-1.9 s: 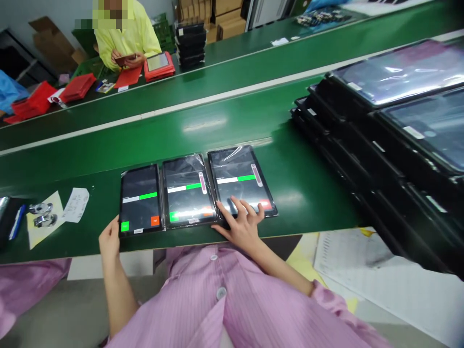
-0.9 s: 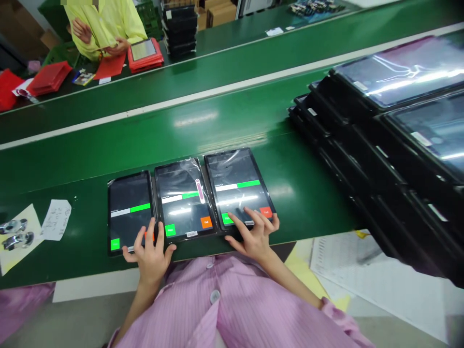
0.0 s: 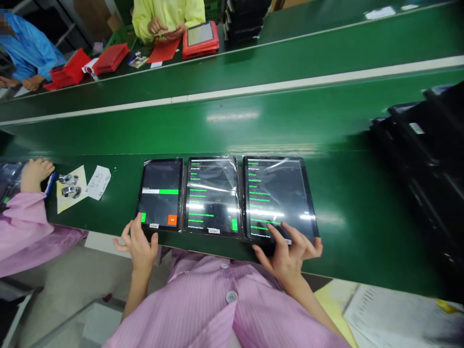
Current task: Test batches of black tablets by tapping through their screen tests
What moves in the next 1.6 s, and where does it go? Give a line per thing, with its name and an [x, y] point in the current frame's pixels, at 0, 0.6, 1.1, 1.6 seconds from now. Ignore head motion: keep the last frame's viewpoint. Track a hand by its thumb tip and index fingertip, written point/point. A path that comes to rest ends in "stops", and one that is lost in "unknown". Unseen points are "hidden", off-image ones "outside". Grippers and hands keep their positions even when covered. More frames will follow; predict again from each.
left hand: [154, 233]/[135, 216] [182, 166]/[183, 160] stops
right hand: [253, 242]/[267, 225] [307, 166]/[301, 162] [306, 172]/[305, 165] [306, 172]/[307, 167]

